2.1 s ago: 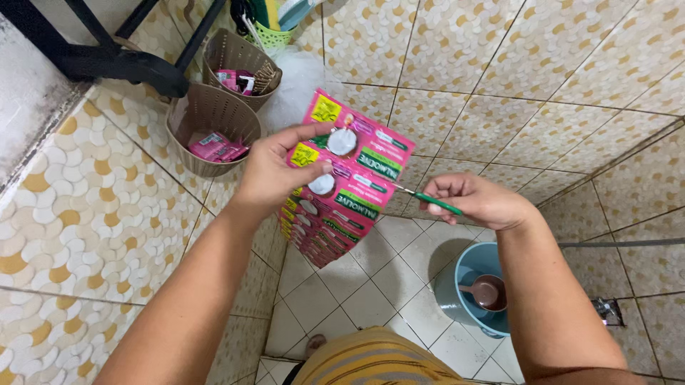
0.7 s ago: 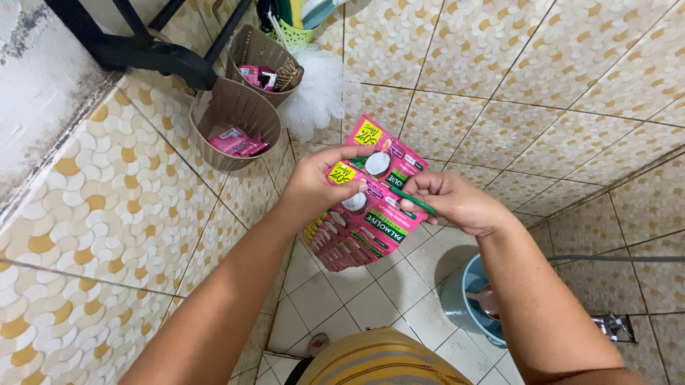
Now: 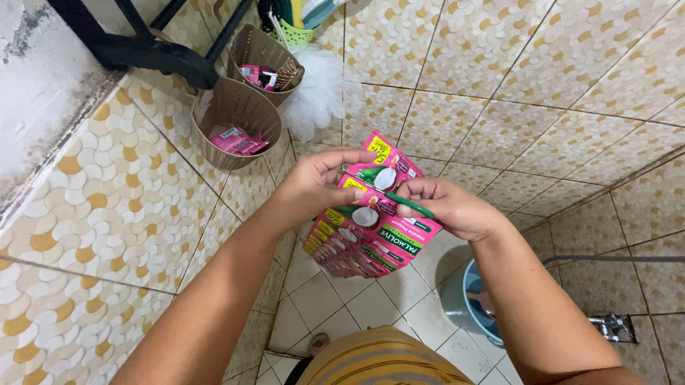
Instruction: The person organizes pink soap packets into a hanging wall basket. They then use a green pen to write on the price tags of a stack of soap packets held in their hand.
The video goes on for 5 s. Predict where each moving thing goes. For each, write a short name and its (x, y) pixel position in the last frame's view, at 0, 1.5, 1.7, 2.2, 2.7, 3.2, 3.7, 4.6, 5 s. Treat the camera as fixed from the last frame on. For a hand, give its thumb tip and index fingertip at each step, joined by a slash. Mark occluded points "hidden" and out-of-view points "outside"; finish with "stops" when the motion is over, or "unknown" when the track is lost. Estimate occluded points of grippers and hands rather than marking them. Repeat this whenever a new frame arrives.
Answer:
strip of pink Palmolive sachets: (369, 230) (360, 193) (361, 194) (359, 171) (332, 190) (335, 185) (337, 192) (339, 188) (337, 194)
green-handled scissors: (394, 198) (417, 149) (417, 147) (421, 111) (449, 137) (431, 195) stops
single pink Palmolive sachet: (387, 171) (249, 147) hidden hidden hidden hidden hidden hidden hidden
single pink Palmolive sachet: hidden (371, 144) (372, 144) (363, 114) (342, 125) (350, 136) (354, 139) (353, 135) (351, 134)
left hand: (358, 195)/(372, 157) (233, 110)/(249, 97) (240, 144)/(256, 131) (330, 164)/(325, 137) (322, 160)/(322, 131) (326, 167)/(329, 136) stops
right hand: (401, 211)/(402, 214) (390, 170)/(406, 144) (390, 168)/(408, 142) (389, 142)/(392, 109) (444, 158)/(440, 145) (440, 207)/(431, 201) (439, 203)/(432, 199) stops

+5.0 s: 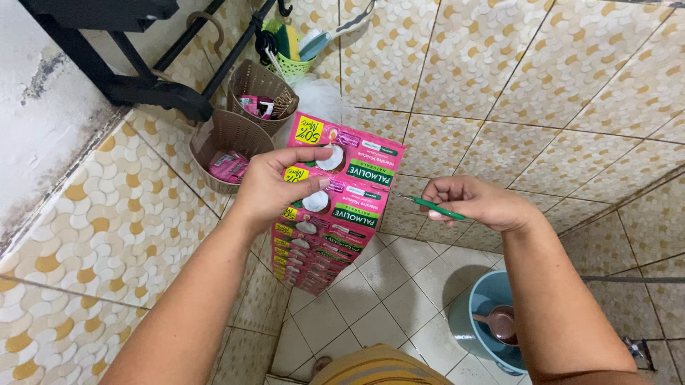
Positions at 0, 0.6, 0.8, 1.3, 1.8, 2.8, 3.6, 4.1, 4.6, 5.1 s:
strip of pink Palmolive sachets: (336, 209) (334, 207) (334, 206) (334, 208) (337, 209) (340, 221) (338, 225) (341, 232) (343, 241) (346, 246)
green-handled scissors: (426, 204) (424, 204) (424, 204) (422, 206) (412, 207) (394, 205) (381, 203) (376, 204) (368, 204) (365, 208)
single pink Palmolive sachet: (347, 152) (344, 152) (344, 152) (347, 153) (348, 158) (354, 167) (347, 170) (349, 170) (344, 179) (350, 182)
left hand: (329, 184)/(331, 154) (326, 184)/(328, 155) (327, 185)/(330, 156) (327, 185)/(331, 156) (329, 189)/(334, 160) (335, 198)/(344, 168) (328, 202)/(342, 162) (333, 206)/(348, 167) (330, 216)/(341, 167) (338, 219)/(345, 169)
right hand: (432, 215)/(428, 213) (433, 217)/(429, 213) (431, 216)/(428, 213) (435, 213)/(430, 216) (423, 214)/(419, 216) (398, 215)/(400, 214) (389, 211)/(387, 211) (381, 211)/(380, 212) (376, 212)/(377, 214) (373, 218)/(377, 221)

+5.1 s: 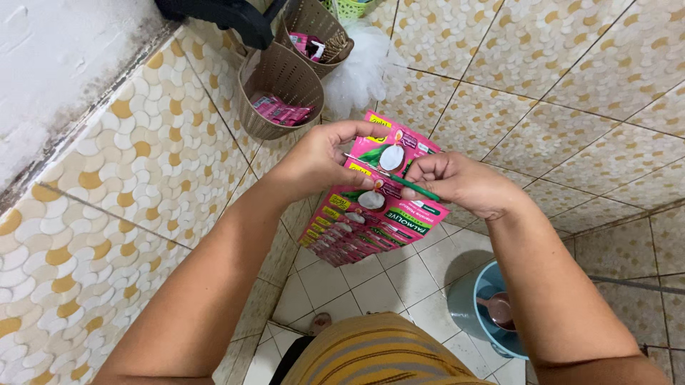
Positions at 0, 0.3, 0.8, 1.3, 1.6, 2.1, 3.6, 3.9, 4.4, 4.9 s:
strip of pink Palmolive sachets: (377, 216) (381, 219) (368, 187) (391, 180) (396, 174) (378, 171) (398, 180) (400, 179) (395, 188) (399, 189)
green-handled scissors: (400, 181) (395, 179) (415, 156) (437, 131) (442, 130) (492, 174) (483, 199) (472, 195) (457, 189) (446, 183)
single pink Palmolive sachet: (394, 150) (389, 149) (364, 105) (304, 116) hidden hidden hidden hidden hidden hidden
single pink Palmolive sachet: hidden hidden (384, 159) (405, 148) (406, 143) (395, 109) (423, 128) (423, 131) stops
left hand: (374, 187)/(390, 135) (373, 189)/(386, 134) (363, 142)/(354, 84) (292, 101)/(302, 90) (345, 129)/(325, 101) (368, 151)/(370, 110) (394, 161)/(403, 121) (396, 165)/(406, 127) (398, 168)/(408, 130) (400, 171)/(410, 132)
right hand: (408, 192)/(410, 196) (404, 191)/(403, 194) (403, 177)/(416, 145) (422, 156)/(443, 132) (424, 152)/(442, 125) (492, 185)/(481, 171) (492, 207)/(485, 211) (476, 205)/(474, 209) (464, 200)/(464, 204) (449, 195)/(454, 198)

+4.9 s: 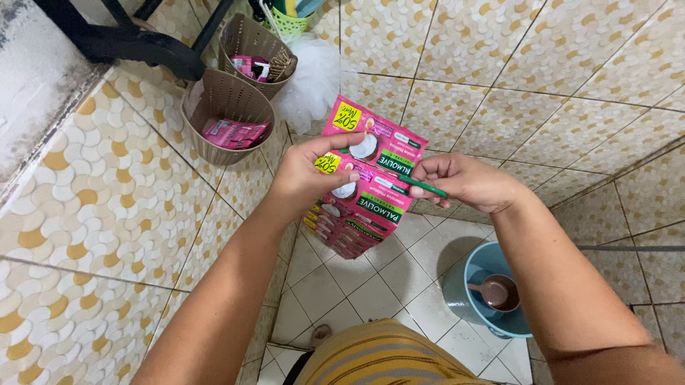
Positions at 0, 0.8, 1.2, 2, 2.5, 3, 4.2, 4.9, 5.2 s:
strip of pink Palmolive sachets: (362, 195) (360, 203) (355, 205) (359, 213) (363, 220) (364, 224) (382, 149) (343, 182) (344, 176)
green-handled scissors: (409, 181) (404, 176) (396, 178) (390, 181) (389, 185) (386, 185) (439, 103) (429, 152) (447, 203)
single pink Palmolive sachet: (375, 139) (370, 138) (374, 143) (371, 150) (378, 154) (377, 153) hidden hidden hidden
single pink Palmolive sachet: hidden hidden hidden hidden hidden hidden (384, 100) (354, 135) (349, 139)
left hand: (359, 177)/(363, 138) (352, 171)/(358, 131) (357, 175)/(362, 136) (347, 183)/(362, 141) (355, 192)/(371, 147) (356, 199)/(372, 147) (286, 140)/(272, 129) (335, 167)/(335, 142) (331, 172)/(332, 145)
right hand: (413, 192)/(419, 194) (410, 188)/(414, 185) (404, 189)/(411, 191) (399, 191)/(401, 193) (397, 196)/(402, 198) (396, 199)/(403, 199) (407, 130)/(428, 103) (431, 172)/(425, 161) (452, 213)/(449, 207)

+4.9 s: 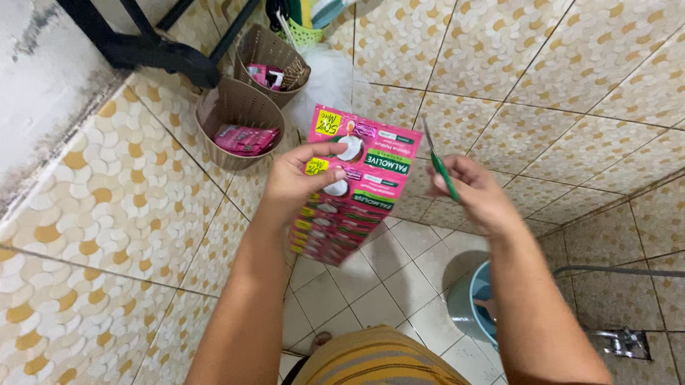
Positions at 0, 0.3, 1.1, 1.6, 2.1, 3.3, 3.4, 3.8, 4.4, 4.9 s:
strip of pink Palmolive sachets: (351, 187) (352, 181) (350, 193) (353, 194) (349, 200) (338, 196) (338, 194) (344, 197) (340, 198) (348, 200)
green-handled scissors: (438, 163) (453, 214) (433, 205) (424, 207) (411, 206) (377, 180) (380, 180) (371, 176) (364, 162) (365, 157)
single pink Palmolive sachet: (364, 142) (359, 146) (363, 150) (364, 153) (365, 156) (357, 139) (352, 139) (361, 139) (366, 131) (371, 126)
left hand: (344, 172)/(345, 148) (339, 177)/(342, 151) (342, 180)/(346, 152) (342, 184)/(348, 156) (341, 189)/(349, 160) (339, 177)/(337, 112) (336, 172)/(335, 115) (321, 160)/(335, 127) (325, 156)/(338, 119) (331, 154)/(344, 116)
right hand: (438, 182)/(432, 171) (458, 224)/(454, 218) (440, 214)/(440, 215) (427, 216)/(431, 216) (413, 216)/(421, 216) (376, 190)/(391, 195) (379, 189)/(392, 193) (374, 190)/(383, 192) (368, 178)/(376, 182) (370, 172)/(381, 176)

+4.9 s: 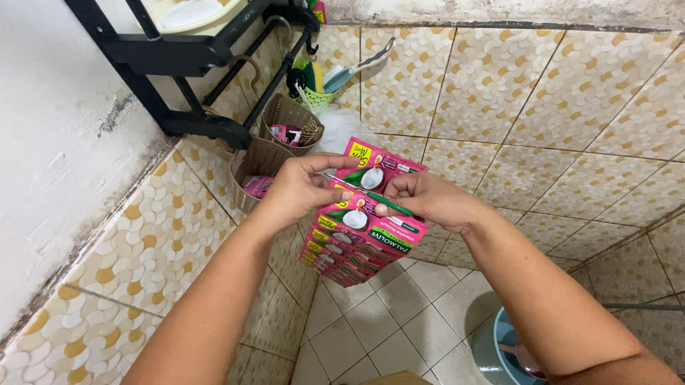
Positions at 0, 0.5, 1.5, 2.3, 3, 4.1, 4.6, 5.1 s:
strip of pink Palmolive sachets: (362, 235) (360, 234) (422, 174) (379, 183) (374, 184) (373, 185) (368, 189) (367, 186)
green-handled scissors: (375, 197) (384, 193) (466, 123) (495, 176) (469, 207) (458, 200) stops
left hand: (345, 195)/(354, 162) (346, 188)/(352, 147) (323, 171)/(321, 161) (365, 170)/(362, 134) (365, 168)/(363, 129) (363, 171)/(363, 131) (357, 171)/(357, 132) (357, 171)/(357, 132)
right hand: (380, 210)/(391, 213) (384, 204)/(390, 201) (449, 147)/(466, 121) (494, 192)/(484, 184) (470, 217)/(464, 216) (464, 212)/(460, 212) stops

